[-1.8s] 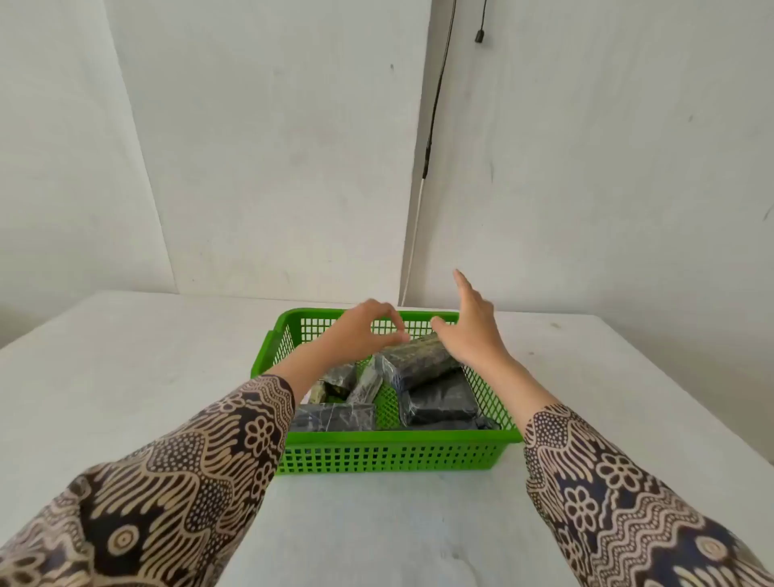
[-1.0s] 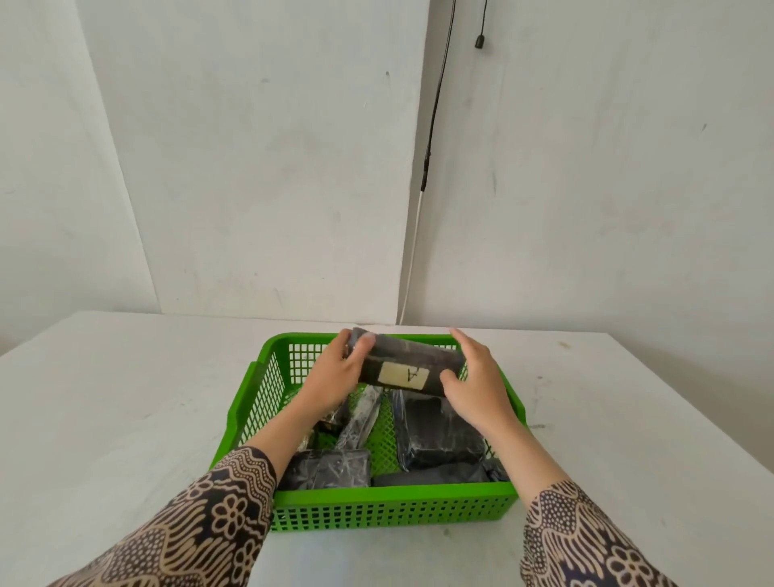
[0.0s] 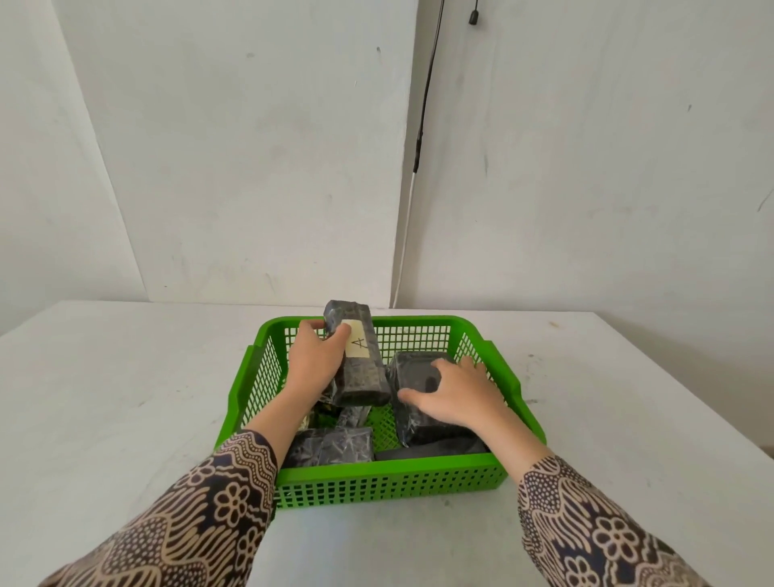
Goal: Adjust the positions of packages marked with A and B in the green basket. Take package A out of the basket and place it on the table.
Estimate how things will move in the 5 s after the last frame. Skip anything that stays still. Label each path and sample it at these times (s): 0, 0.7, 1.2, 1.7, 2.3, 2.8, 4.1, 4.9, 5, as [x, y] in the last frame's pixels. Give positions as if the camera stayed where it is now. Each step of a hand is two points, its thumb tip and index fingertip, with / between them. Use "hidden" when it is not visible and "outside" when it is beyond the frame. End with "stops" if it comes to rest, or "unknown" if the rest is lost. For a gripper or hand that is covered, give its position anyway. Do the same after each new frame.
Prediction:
black package with yellow A label: [356, 352] [367, 393] [394, 416] [394, 416] [370, 388] [373, 385] [554, 396] [565, 407] [565, 407]
large square black package labeled B: [423, 396] [450, 344] [447, 336] [436, 365] [430, 383] [429, 389] [442, 403] stops
long black package with white A label: [431, 449] [431, 449] [431, 449] [431, 449] [431, 449] [431, 449] [431, 449] [431, 449] [459, 448]
left hand: [344, 322]/[326, 323] [380, 339]/[358, 322] [419, 344]/[414, 353] [407, 321]/[395, 365] [387, 372]/[354, 346] [377, 361]/[352, 343] [383, 349]/[384, 344] [417, 443]/[392, 446] [413, 450]/[402, 448]
right hand: [396, 392]/[435, 359] [475, 326]/[447, 335] [489, 332]/[457, 334] [439, 368]/[450, 353] [442, 383]/[458, 384] [444, 395]/[454, 393] [569, 393]/[574, 389] [474, 365]/[469, 350] [459, 386]/[452, 373]

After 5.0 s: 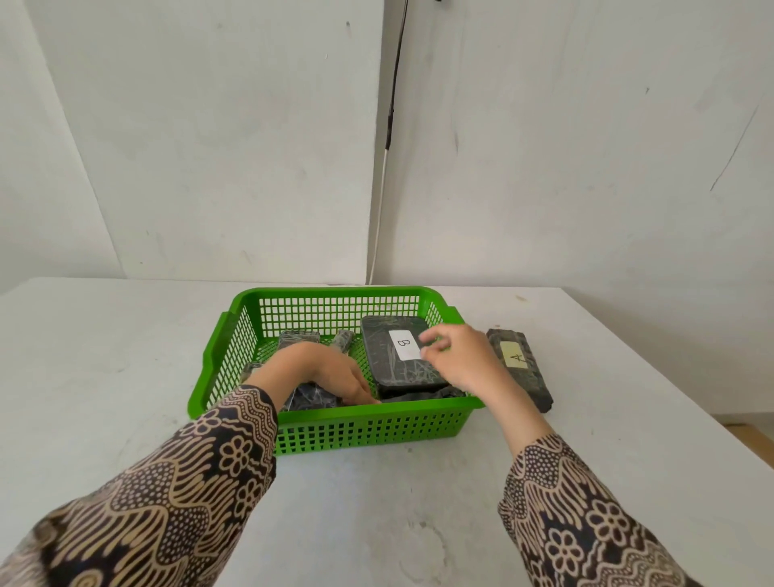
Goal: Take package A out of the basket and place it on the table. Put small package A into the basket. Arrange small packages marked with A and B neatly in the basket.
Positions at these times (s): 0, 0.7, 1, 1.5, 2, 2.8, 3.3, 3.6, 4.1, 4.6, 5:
long black package with white A label: [416, 395] [395, 322] [402, 317] [406, 371] [406, 396] [377, 404] stops
small dark cube package labeled A: hidden hidden hidden hidden hidden [300, 354] [298, 314] [307, 306] [319, 310] [325, 322] [267, 338]
small black package labeled B: [299, 339] [299, 339] [299, 339] [299, 339] [299, 339] [299, 339] [299, 339] [299, 339] [305, 342] [287, 304] [239, 258]
left hand: [379, 404]/[371, 406] [364, 311]/[373, 336] [365, 318]/[369, 324] [368, 368]/[377, 361] [374, 396]/[370, 390] [298, 352]/[302, 323] [295, 302]/[308, 311] [287, 290]/[315, 303] [301, 346]/[303, 326] [279, 299]/[274, 300] [221, 247]/[222, 254]
right hand: [422, 347]/[417, 336] [438, 305]/[436, 289] [445, 305]/[444, 308] [458, 300]/[453, 309] [444, 321]/[436, 322] [359, 328]/[347, 325] [346, 326]/[340, 307] [315, 308]/[320, 288] [326, 304]/[330, 305] [334, 315]/[342, 321] [275, 330]/[293, 324]

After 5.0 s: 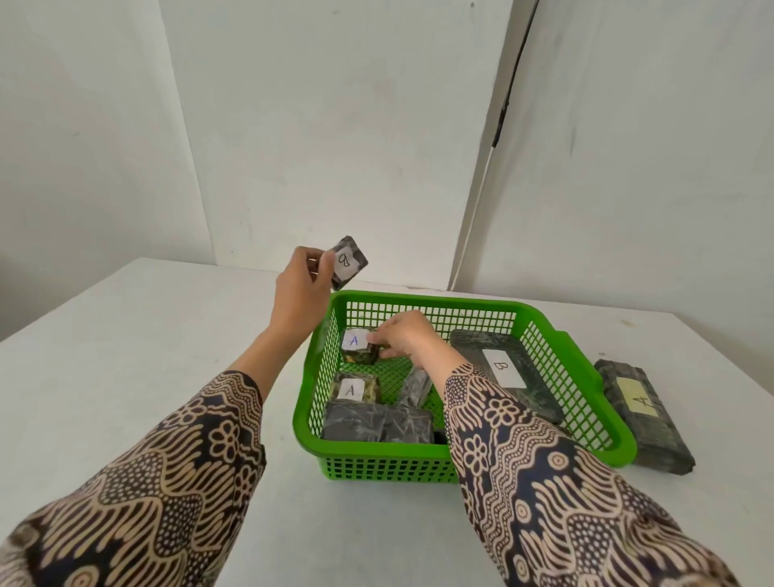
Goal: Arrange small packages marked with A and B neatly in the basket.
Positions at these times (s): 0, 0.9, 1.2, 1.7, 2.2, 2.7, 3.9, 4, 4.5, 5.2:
small black package labeled B: [345, 261] [352, 257] [364, 271] [366, 365] stops
thin stick-shaped package labeled B: [415, 387] [415, 387] [415, 387] [415, 387] [415, 387] hidden [437, 344] [443, 346] [455, 388] [461, 388]
left hand: [327, 248]/[324, 254] [338, 261]/[339, 266] [351, 277]/[347, 280] [332, 304]/[328, 306] [332, 303]/[327, 307] [331, 303]/[326, 307] [425, 337]/[414, 349] [441, 346]/[428, 360] [453, 392]/[436, 383] [456, 373]/[427, 368]
right hand: [367, 337]/[382, 331] [369, 273]/[366, 275] [378, 288]/[379, 278] [375, 360]/[392, 353] [370, 346]/[398, 345] [358, 381]/[386, 366] [441, 350]/[437, 353] [450, 354]/[445, 355] [644, 330]/[635, 317] [640, 410]/[650, 431]

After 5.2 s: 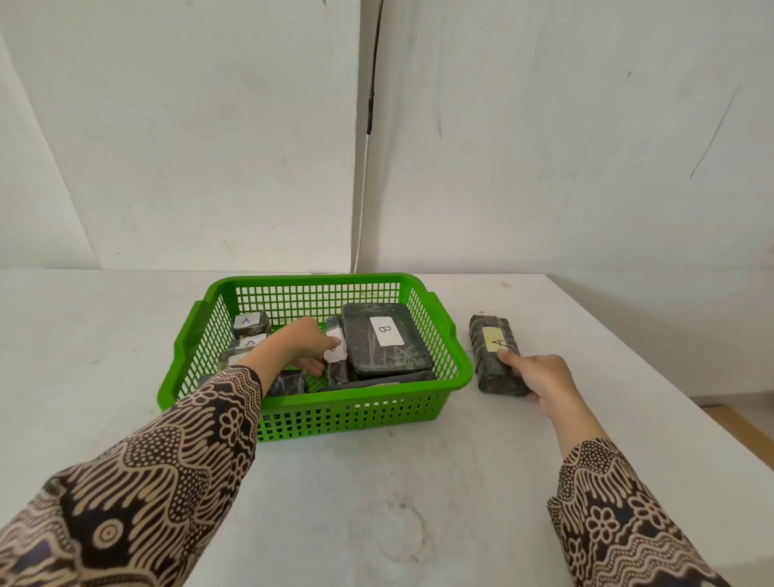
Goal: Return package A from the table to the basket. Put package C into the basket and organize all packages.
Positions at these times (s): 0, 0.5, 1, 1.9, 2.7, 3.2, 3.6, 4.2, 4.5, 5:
black package with yellow A label: [497, 353] [464, 233] [325, 265] [289, 329] [282, 332] [284, 333] [244, 312] stops
thin stick-shaped package labeled B: [336, 350] [328, 352] [328, 352] hidden [328, 337] [329, 341] [324, 346] [312, 356] stops
black package labeled C: [283, 384] [283, 384] [283, 384] [283, 384] [283, 384] [283, 384] [283, 384] [279, 315] [304, 277] [303, 268]
left hand: [340, 340]/[318, 341] [410, 277]/[396, 258] [294, 236]/[290, 237] [303, 324]/[288, 336] [308, 324]/[292, 325] [314, 338]/[297, 345] [275, 301]/[281, 302] [225, 244]/[257, 266] [264, 265]/[273, 251] [275, 275]/[276, 256]
right hand: [495, 350]/[507, 367] [452, 253]/[479, 233] [373, 274]/[389, 263] [292, 350]/[322, 318] [327, 365]/[323, 329] [339, 366]/[345, 348] [295, 360]/[289, 343] [307, 302]/[305, 307] [334, 261]/[330, 270] [344, 257]/[334, 233]

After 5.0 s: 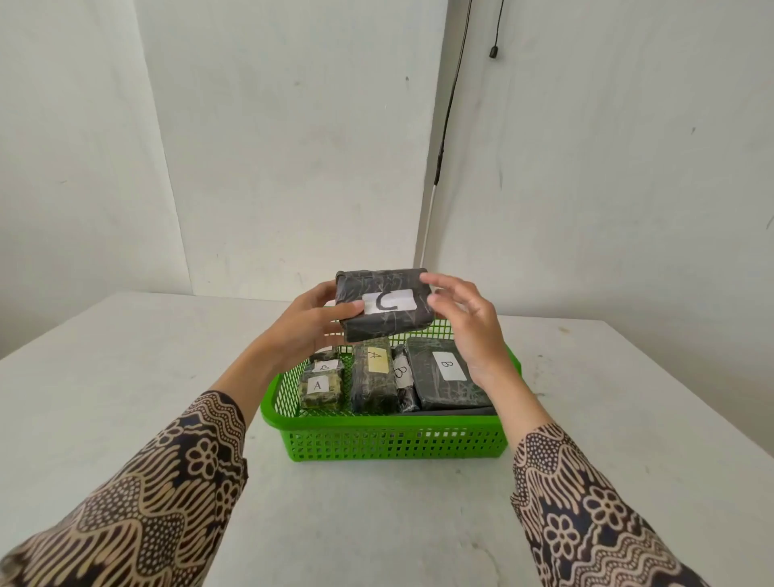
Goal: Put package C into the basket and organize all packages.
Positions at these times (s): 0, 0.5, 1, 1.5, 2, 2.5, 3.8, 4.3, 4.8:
black package with yellow A label: [375, 374] [375, 374] [375, 374] [375, 374] [375, 374] [375, 374] [375, 374] [362, 359] [351, 347]
small greenish package labeled A: [322, 387] [322, 387] [322, 387] [322, 387] [322, 387] [322, 387] [328, 369] [327, 371] hidden
thin stick-shaped package labeled B: [404, 378] [404, 378] [404, 378] [404, 378] [404, 378] [399, 371] [397, 354] [397, 354] hidden
black package labeled C: [385, 304] [369, 347] [330, 397] stops
left hand: [366, 310]/[361, 292] [341, 300]/[339, 289] [304, 321]/[302, 308] [294, 330]/[304, 310] [293, 328]/[304, 309] [302, 340]/[330, 344] [323, 393]/[321, 384] [323, 389]/[320, 382] [334, 384]/[345, 380]
right hand: [427, 297]/[420, 275] [389, 335]/[396, 330] [351, 390]/[373, 382] [348, 410]/[355, 387] [346, 409]/[347, 389] [409, 372]/[405, 361] [322, 377]/[331, 370] [327, 368]/[328, 372] [347, 380]/[369, 342]

